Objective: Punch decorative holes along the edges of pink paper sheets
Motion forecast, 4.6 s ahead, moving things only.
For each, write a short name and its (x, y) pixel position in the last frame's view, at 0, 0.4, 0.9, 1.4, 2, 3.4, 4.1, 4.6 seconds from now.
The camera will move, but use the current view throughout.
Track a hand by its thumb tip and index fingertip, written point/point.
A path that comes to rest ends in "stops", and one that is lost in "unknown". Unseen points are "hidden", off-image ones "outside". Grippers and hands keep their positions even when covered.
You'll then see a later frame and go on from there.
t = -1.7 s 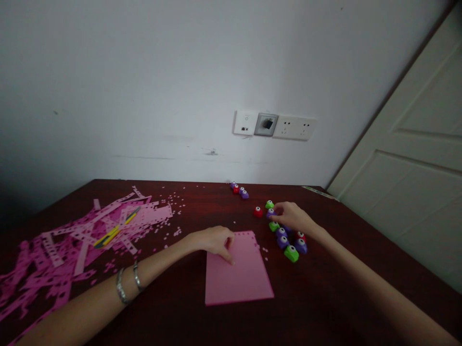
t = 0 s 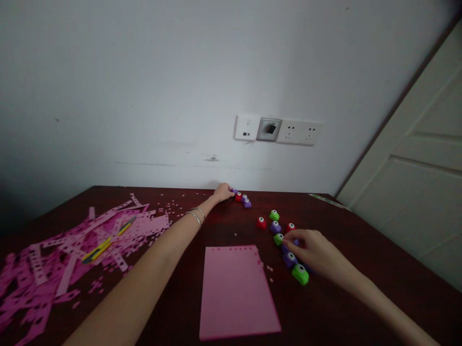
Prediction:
light pink paper sheet: (237, 290) (237, 290) (237, 290) (237, 290) (237, 290) (233, 277) (234, 277) (236, 280)
purple craft punch: (234, 192) (235, 198) (245, 238) (250, 240) (276, 266) (270, 269) (269, 271) (265, 274)
left hand: (235, 194)/(232, 197) (235, 203)/(233, 201) (244, 244)/(242, 238) (250, 246)/(246, 235) (212, 262)/(209, 247) (211, 244)/(210, 243) stops
right hand: (287, 242)/(283, 245) (277, 241)/(271, 243) (247, 247)/(242, 244) (246, 242)/(245, 242) (276, 267)/(278, 271) (273, 273)/(268, 267) (273, 275)/(267, 268) (269, 280)/(263, 272)

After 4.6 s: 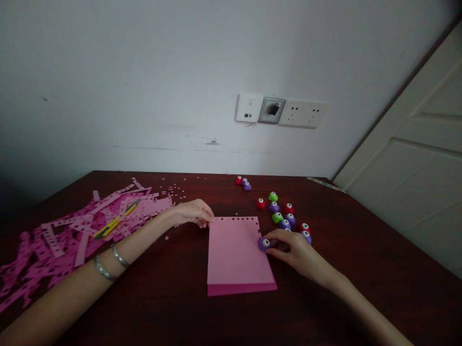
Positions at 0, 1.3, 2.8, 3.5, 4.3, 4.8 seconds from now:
purple craft punch: (264, 244) (262, 247) (264, 248) (265, 251) (262, 247) (268, 220)
left hand: (216, 222)/(214, 222) (229, 249)/(220, 239) (263, 251)/(257, 249) (272, 249)/(254, 253) (241, 263)/(231, 243) (239, 262)/(231, 244)

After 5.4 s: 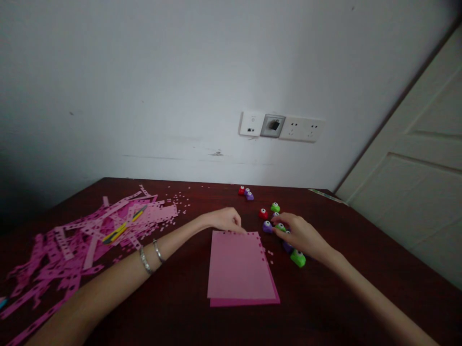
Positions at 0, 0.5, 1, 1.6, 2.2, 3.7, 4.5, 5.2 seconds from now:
light pink paper sheet: (238, 264) (239, 264) (239, 264) (239, 264) (239, 264) (240, 258) (236, 253) (234, 258)
red craft punch: (242, 191) (241, 190) (242, 190) (246, 205) (252, 217) (273, 247) (271, 249) (270, 250)
left hand: (245, 232)/(237, 232) (240, 195)/(240, 188) (242, 194)/(241, 193) (246, 213)/(244, 206) (253, 227)/(249, 218) (219, 231)/(216, 230) (217, 224)/(215, 224) (220, 229)/(217, 230)
right hand: (273, 228)/(271, 224) (279, 240)/(271, 239) (278, 239)/(270, 240) (271, 225)/(264, 226) (249, 223)/(254, 230) (277, 256)/(269, 253) stops

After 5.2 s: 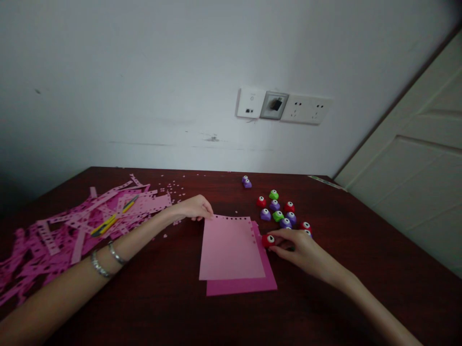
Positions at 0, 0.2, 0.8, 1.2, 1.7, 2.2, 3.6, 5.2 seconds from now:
light pink paper sheet: (230, 248) (230, 243) (232, 238) (233, 238) (232, 243) stops
red craft punch: (268, 241) (268, 240) (267, 239) (266, 240) (260, 242) (259, 243) stops
left hand: (215, 220)/(212, 220) (214, 216)/(212, 217) (214, 214)/(211, 215) (214, 214)/(212, 216) (217, 217)/(212, 218) (226, 253)/(226, 230) (262, 238)/(251, 249) (264, 247)/(254, 251)
right hand: (272, 247)/(264, 244) (272, 247)/(264, 240) (269, 245)/(260, 238) (269, 246)/(260, 237) (267, 249)/(256, 240) (266, 248)/(256, 241) (259, 240)/(270, 256) unknown

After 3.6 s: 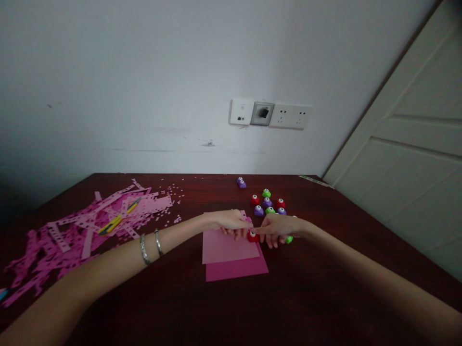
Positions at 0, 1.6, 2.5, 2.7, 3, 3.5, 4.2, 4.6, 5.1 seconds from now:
left hand: (254, 228)/(246, 239) (257, 237)/(248, 241) (238, 251)/(229, 239) (237, 250)/(229, 238) (236, 250)/(228, 238) (257, 235)/(247, 240) (255, 236)/(247, 239) (246, 236)/(233, 235) (230, 248)/(220, 239)

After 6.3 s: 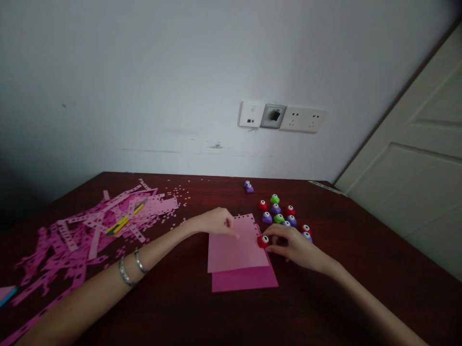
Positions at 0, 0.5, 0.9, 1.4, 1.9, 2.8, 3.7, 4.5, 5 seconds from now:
left hand: (238, 238)/(228, 233) (233, 220)/(234, 215) (230, 218)/(228, 221) (231, 220)/(229, 222) stops
right hand: (266, 247)/(261, 240) (269, 243)/(264, 236) (270, 246)/(264, 240) (272, 246)/(264, 240) (273, 245)/(265, 241) (275, 244)/(266, 241) stops

